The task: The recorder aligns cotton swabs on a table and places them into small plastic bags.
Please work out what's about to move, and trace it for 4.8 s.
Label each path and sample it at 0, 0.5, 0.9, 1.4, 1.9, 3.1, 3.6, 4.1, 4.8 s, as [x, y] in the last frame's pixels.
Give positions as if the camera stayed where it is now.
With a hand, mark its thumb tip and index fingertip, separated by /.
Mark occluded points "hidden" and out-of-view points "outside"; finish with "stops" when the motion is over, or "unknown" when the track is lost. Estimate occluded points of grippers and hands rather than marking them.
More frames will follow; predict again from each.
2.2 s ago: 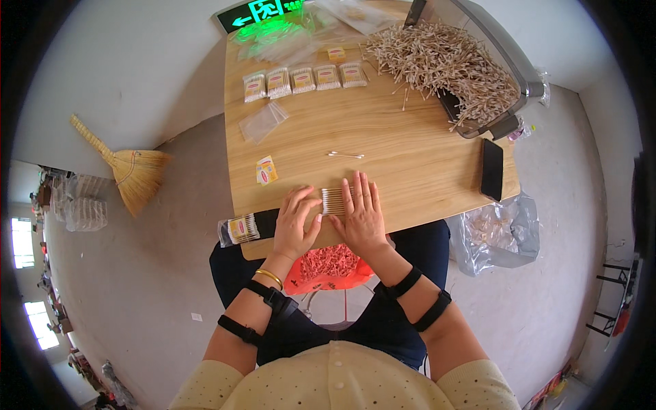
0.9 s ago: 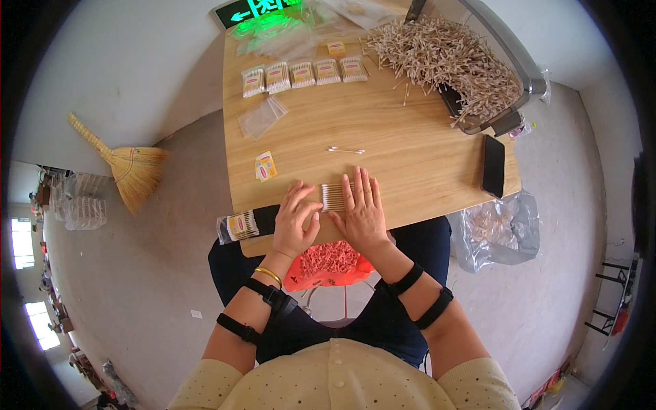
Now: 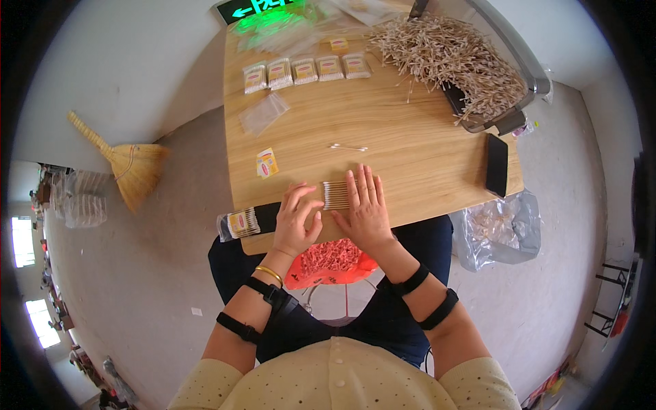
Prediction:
single cotton swab: hidden hidden [337, 206] [333, 209] [321, 258] hidden hidden hidden hidden
left hand: [316, 213]/[319, 207] [321, 217]/[329, 206] [323, 218]/[329, 208] [326, 222]/[322, 211] [317, 263]/[313, 259] [324, 211]/[319, 195] [334, 186]/[335, 180] [341, 222]/[311, 185] [321, 213]/[307, 189]
right hand: [333, 211]/[350, 171] [343, 203]/[345, 198] [343, 201]/[343, 195] [340, 214]/[340, 209] [333, 270]/[334, 263] [358, 197]/[360, 193] [369, 213]/[374, 191] [330, 220]/[347, 177] [327, 217]/[342, 178]

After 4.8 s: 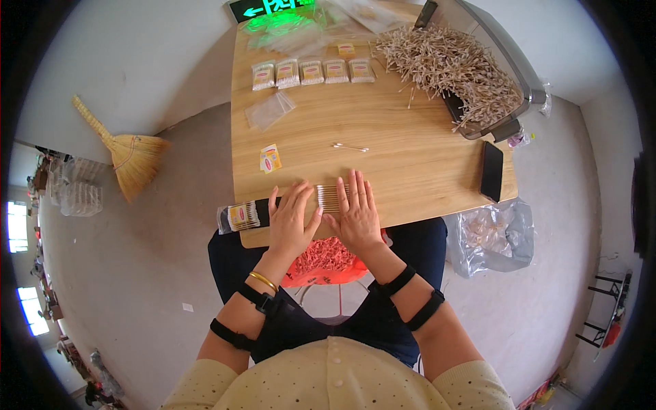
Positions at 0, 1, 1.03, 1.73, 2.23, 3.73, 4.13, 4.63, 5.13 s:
row of cotton swabs: [330, 199] [329, 199] [329, 199] [328, 199] hidden [270, 211] [270, 212] [260, 214] hidden
left hand: [320, 210]/[307, 187] [319, 226]/[312, 201] [319, 226]/[312, 201] [321, 234]/[312, 207] [326, 237]/[314, 204] [231, 200]/[244, 207] [223, 200]/[237, 209] [233, 200]/[238, 212] [235, 210]/[239, 212]

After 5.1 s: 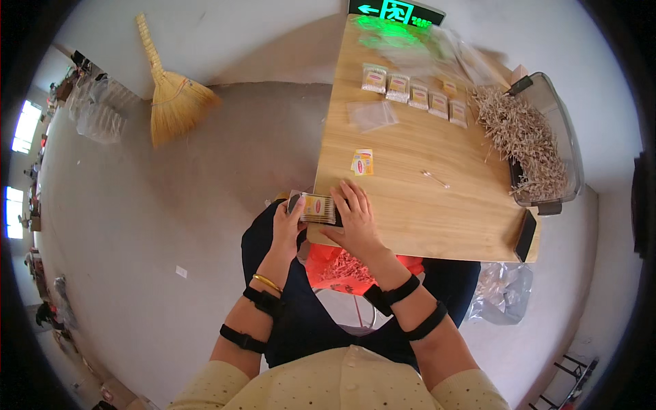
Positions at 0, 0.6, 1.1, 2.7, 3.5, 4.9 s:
single cotton swab: [436, 179] [436, 179] [436, 179] [423, 195] [427, 198] hidden
left hand: [301, 197]/[298, 199] [337, 234]/[322, 195] [338, 237]/[321, 195] [412, 222]/[413, 189] [415, 223]/[417, 192] unknown

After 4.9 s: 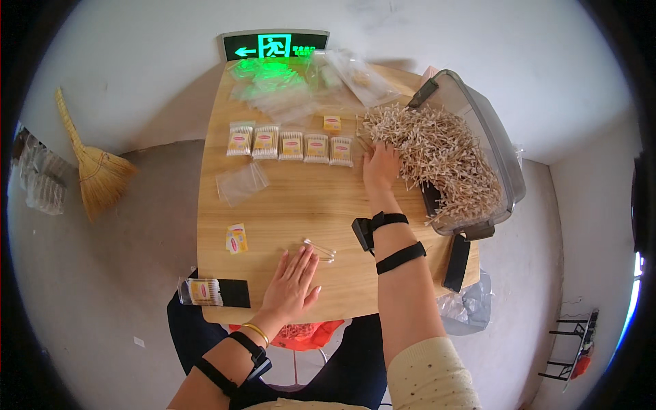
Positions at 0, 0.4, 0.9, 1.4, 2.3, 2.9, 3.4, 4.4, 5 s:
right hand: [367, 155]/[373, 149] [369, 177]/[374, 175] [332, 232]/[338, 230] [394, 186]/[401, 187] [344, 209]/[348, 199] [363, 206]/[370, 195] [368, 226]/[370, 220] [377, 220]/[379, 216] [328, 225]/[330, 221]

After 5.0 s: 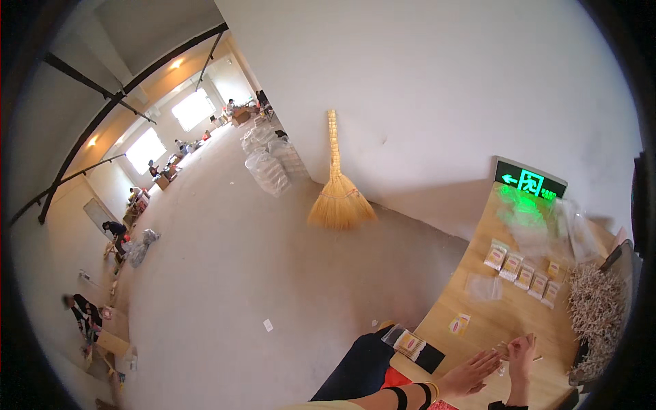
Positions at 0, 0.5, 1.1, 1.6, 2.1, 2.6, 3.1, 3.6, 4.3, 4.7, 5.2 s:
left hand: [483, 385]/[501, 359] [484, 385]/[504, 361] [485, 374]/[499, 349] [487, 376]/[500, 352] [487, 376]/[501, 352] [489, 378]/[503, 355] [490, 376]/[503, 352] [493, 376]/[505, 349] [492, 374]/[502, 342] [493, 376]/[510, 348] [491, 384]/[507, 352]
right hand: [510, 349]/[514, 347] [510, 360]/[511, 355] [527, 361]/[533, 353] [558, 313]/[563, 307] [544, 345]/[546, 341] [564, 313]/[569, 305] [545, 343]/[547, 339] [521, 358]/[529, 350] [523, 358]/[524, 353] [520, 351]/[523, 339] [532, 371]/[532, 359]

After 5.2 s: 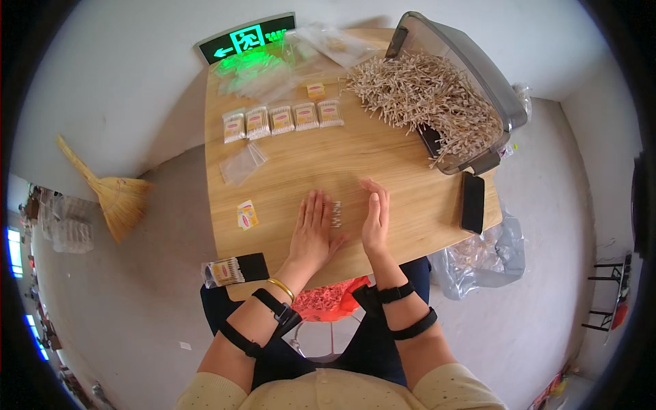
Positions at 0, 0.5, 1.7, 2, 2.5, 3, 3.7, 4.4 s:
left hand: [345, 234]/[327, 197] [339, 226]/[315, 191] [327, 234]/[315, 196] [323, 246]/[321, 221] [327, 247]/[326, 218] [326, 247]/[325, 219] [332, 244]/[320, 210] [334, 244]/[316, 208]
right hand: [375, 193]/[364, 183] [370, 195]/[361, 184] [373, 202]/[368, 194] [367, 206]/[363, 201] [366, 208]/[362, 204] [342, 228]/[335, 213] [339, 225]/[335, 207] [333, 212]/[331, 195]

